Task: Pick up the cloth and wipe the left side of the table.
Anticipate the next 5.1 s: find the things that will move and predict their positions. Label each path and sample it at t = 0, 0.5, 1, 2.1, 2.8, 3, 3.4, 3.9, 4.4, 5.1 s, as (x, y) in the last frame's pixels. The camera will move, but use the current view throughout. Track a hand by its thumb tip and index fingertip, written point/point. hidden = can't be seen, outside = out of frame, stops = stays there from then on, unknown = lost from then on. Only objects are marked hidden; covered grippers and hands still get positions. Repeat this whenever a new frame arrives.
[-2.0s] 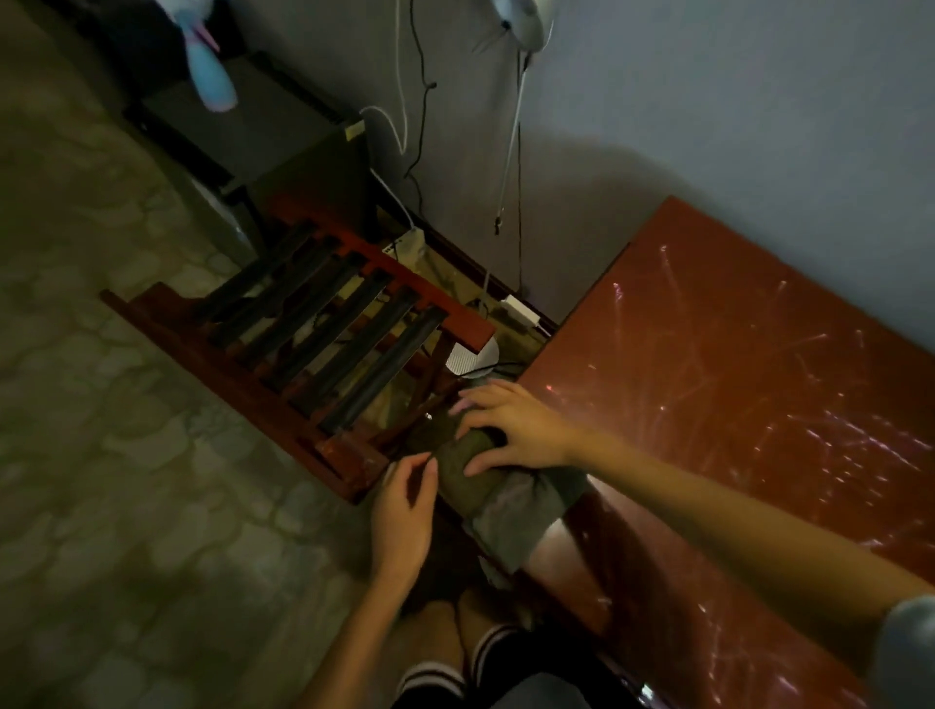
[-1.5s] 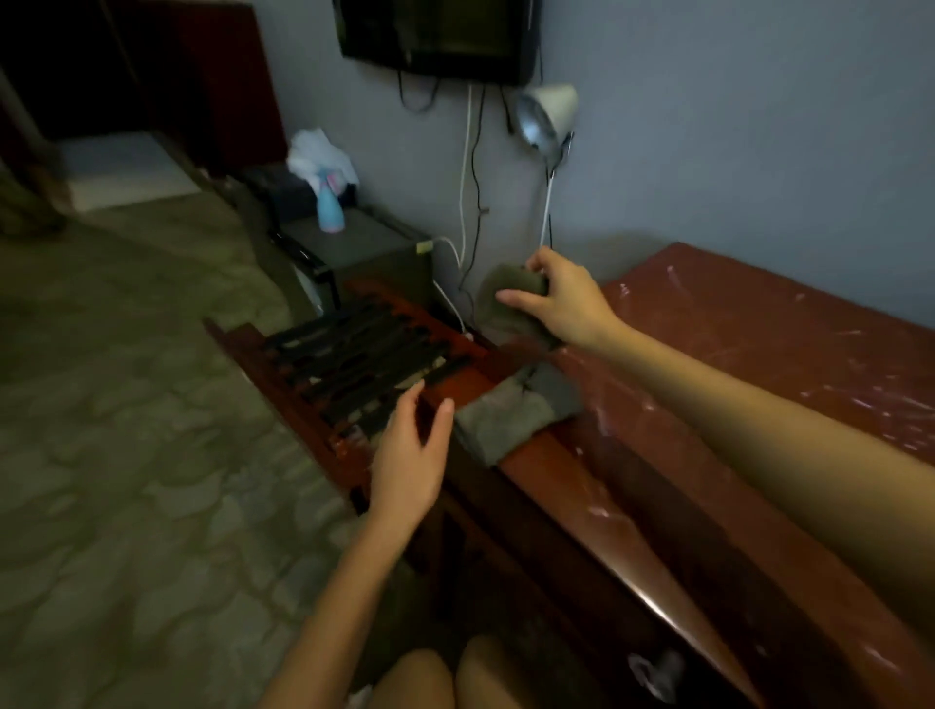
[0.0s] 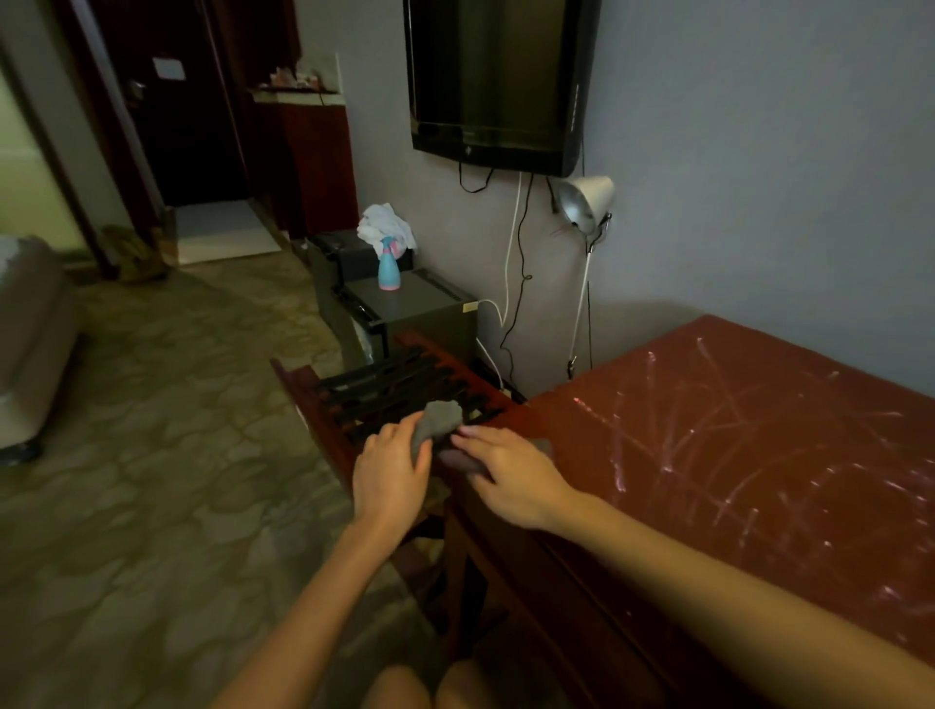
dark brownish-gray cloth: (475, 459) (480, 429) (499, 491) (528, 422) (549, 427) (554, 397) (579, 424) (580, 383) (587, 405) (605, 402)
light gray-green folded cloth: (434, 425) (421, 425) (412, 465) (472, 417) (489, 416) (496, 420) (521, 428) (522, 425) (517, 427) (464, 448)
left hand: (427, 439)/(421, 409) (417, 439)/(404, 409) (408, 491)/(394, 445) (475, 424)/(453, 384) (502, 430)/(473, 392) (504, 429)/(481, 387) (536, 434)/(523, 387) (532, 431)/(523, 390) (542, 429)/(522, 399) (571, 386)/(558, 384)
right hand: (468, 466)/(451, 430) (458, 421)/(450, 412) (472, 497)/(458, 452) (512, 415)/(507, 386) (523, 428)/(513, 391) (545, 393)/(543, 367) (552, 421)/(548, 387) (575, 379)/(580, 357) (583, 388)/(560, 368) (591, 380)/(576, 358)

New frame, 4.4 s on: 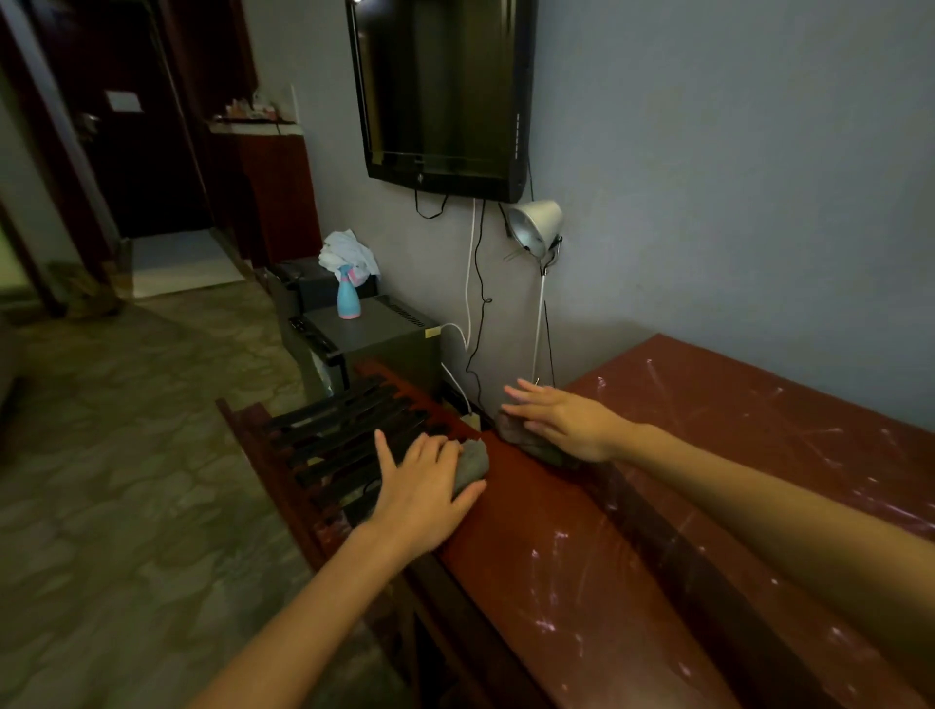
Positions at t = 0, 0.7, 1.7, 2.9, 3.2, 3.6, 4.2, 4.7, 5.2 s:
dark brownish-gray cloth: (533, 440) (553, 434) (586, 409) (619, 363) (614, 378) (620, 362) (609, 370) (667, 345) (613, 369)
light gray-green folded cloth: (463, 466) (413, 487) stops
left hand: (482, 472)/(463, 438) (518, 419)/(507, 417) (557, 396)/(546, 388) (559, 387)/(555, 386) (592, 393)/(596, 367) (595, 393)/(597, 364) (603, 397)/(597, 365) stops
right hand: (527, 422)/(505, 401) (539, 411)/(524, 388) (573, 391)/(549, 375) (614, 344)/(614, 352) (609, 364)/(596, 354) (618, 351)/(610, 343) (598, 363)/(595, 343) (672, 337)/(677, 343) (606, 363)/(600, 347)

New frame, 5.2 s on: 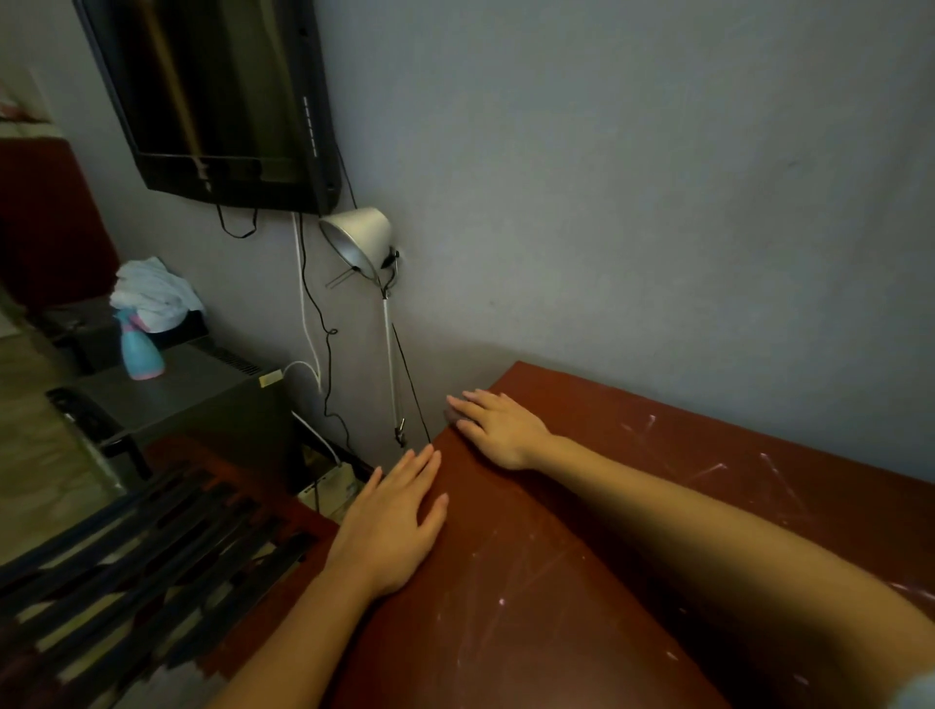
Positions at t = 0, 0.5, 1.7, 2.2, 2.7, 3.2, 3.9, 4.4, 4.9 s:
dark brownish-gray cloth: (467, 422) (568, 390) (498, 450) (510, 402) (449, 485) (532, 456) (420, 477) (315, 618) (406, 512)
light gray-green folded cloth: (168, 689) (168, 689) (168, 689) (168, 689) (168, 689) (168, 689) (258, 667) (279, 650) (279, 653)
left hand: (450, 483)/(440, 431) (450, 482)/(441, 432) (434, 476)/(432, 429) (428, 474)/(427, 431) (425, 476)/(423, 435) (416, 473)/(406, 427) outside/(232, 612) outside/(241, 612) outside/(249, 632)
right hand: (456, 419)/(450, 394) (564, 386)/(567, 371) (497, 454)/(495, 418) (509, 398)/(508, 380) (447, 487)/(442, 449) (529, 455)/(532, 426) (411, 468)/(414, 440) (308, 626)/(313, 558) (405, 512)/(411, 474)

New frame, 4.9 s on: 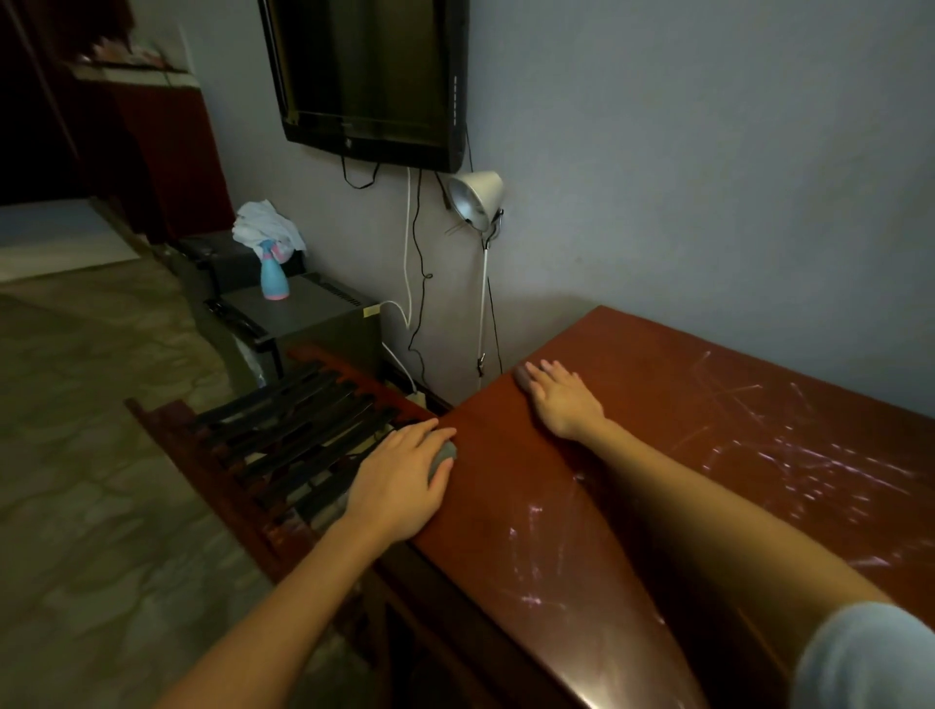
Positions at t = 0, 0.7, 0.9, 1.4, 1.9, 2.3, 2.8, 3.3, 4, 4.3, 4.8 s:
dark brownish-gray cloth: (529, 383) (471, 419) (518, 415) (442, 502) (488, 450) (420, 553) (361, 511) (502, 541) (541, 510) (517, 435) (517, 557)
light gray-green folded cloth: (438, 460) (437, 454) (437, 457) (420, 456) (352, 478) (372, 486) (324, 496) (435, 489) (429, 476) (434, 476) (381, 536)
left hand: (452, 452)/(456, 417) (451, 451)/(446, 407) (451, 450)/(448, 414) (428, 451)/(427, 419) (359, 486)/(364, 447) (384, 488)/(390, 446) (330, 493)/(331, 449) (447, 484)/(452, 443) (442, 465)/(437, 425) (445, 467)/(442, 425) (457, 468)/(455, 415)
right hand: (533, 379)/(531, 362) (470, 416)/(467, 390) (519, 413)/(518, 389) (438, 499)/(438, 453) (490, 453)/(490, 420) (420, 558)/(432, 491) (352, 508)/(356, 451) (493, 535)/(504, 480) (549, 512)/(540, 458) (509, 438)/(528, 404) (524, 561)/(522, 496)

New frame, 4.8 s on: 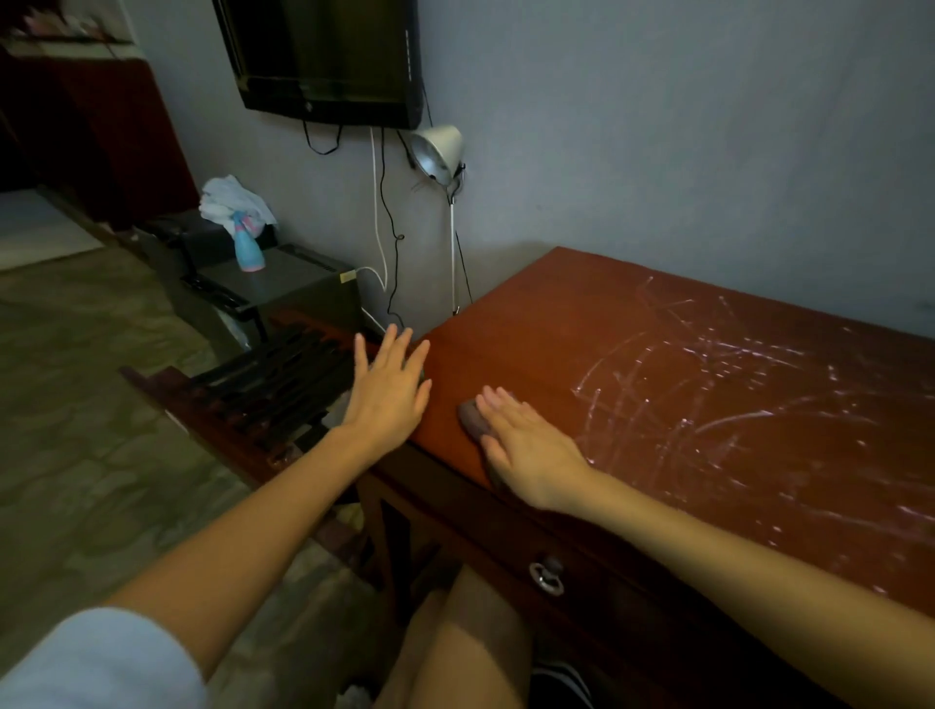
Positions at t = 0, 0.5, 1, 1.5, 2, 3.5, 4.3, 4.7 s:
dark brownish-gray cloth: (479, 431) (469, 452) (512, 410) (590, 448) (514, 449) (543, 355) (583, 316) (639, 346)
left hand: (427, 371)/(424, 330) (438, 398)/(446, 362) (486, 409)/(486, 378) (485, 410)/(486, 376) (483, 410)/(485, 375) (487, 404)/(488, 367) (541, 342)/(525, 313) (564, 325)/(551, 300)
right hand: (484, 431)/(482, 387) (469, 462)/(476, 407) (512, 416)/(524, 377) (595, 448)/(594, 400) (522, 455)/(512, 403) (534, 360)/(545, 332) (578, 316)/(585, 296) (645, 342)/(633, 315)

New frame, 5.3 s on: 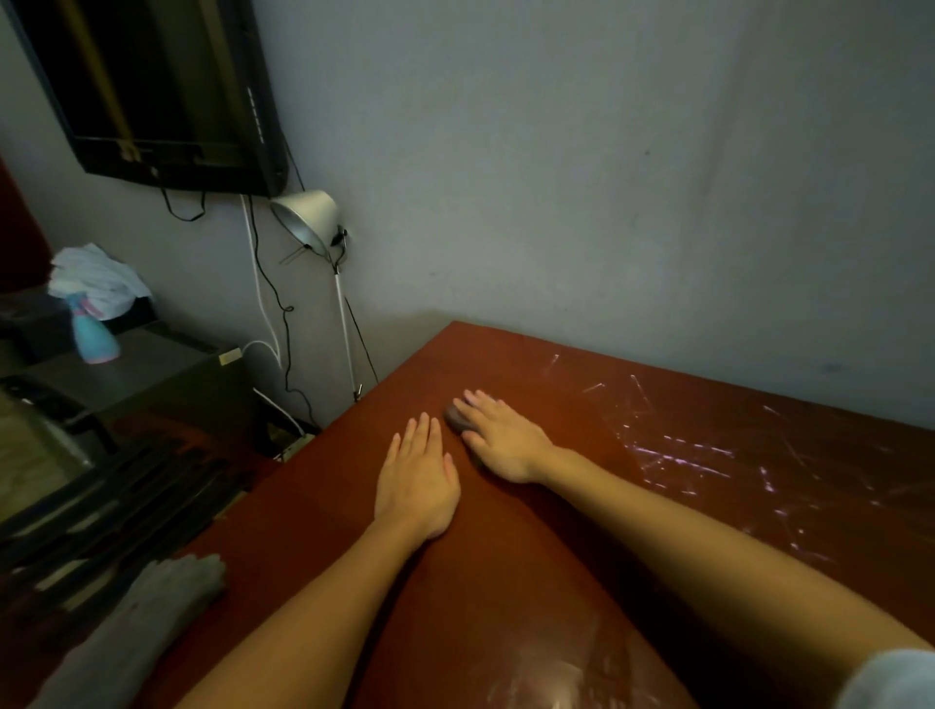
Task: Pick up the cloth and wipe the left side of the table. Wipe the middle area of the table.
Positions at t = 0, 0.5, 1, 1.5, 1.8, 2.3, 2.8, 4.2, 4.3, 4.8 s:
dark brownish-gray cloth: (463, 421) (555, 379) (495, 421) (551, 348) (498, 370) (579, 354) (467, 416) (641, 372) (619, 366) (614, 437)
right hand: (465, 426)/(458, 393) (553, 376)/(558, 354) (496, 416)/(487, 387) (545, 349)/(553, 342) (500, 374)/(493, 354) (577, 357)/(575, 347) (474, 422)/(456, 395) (635, 365)/(636, 360) (615, 358)/(616, 356) (616, 433)/(595, 407)

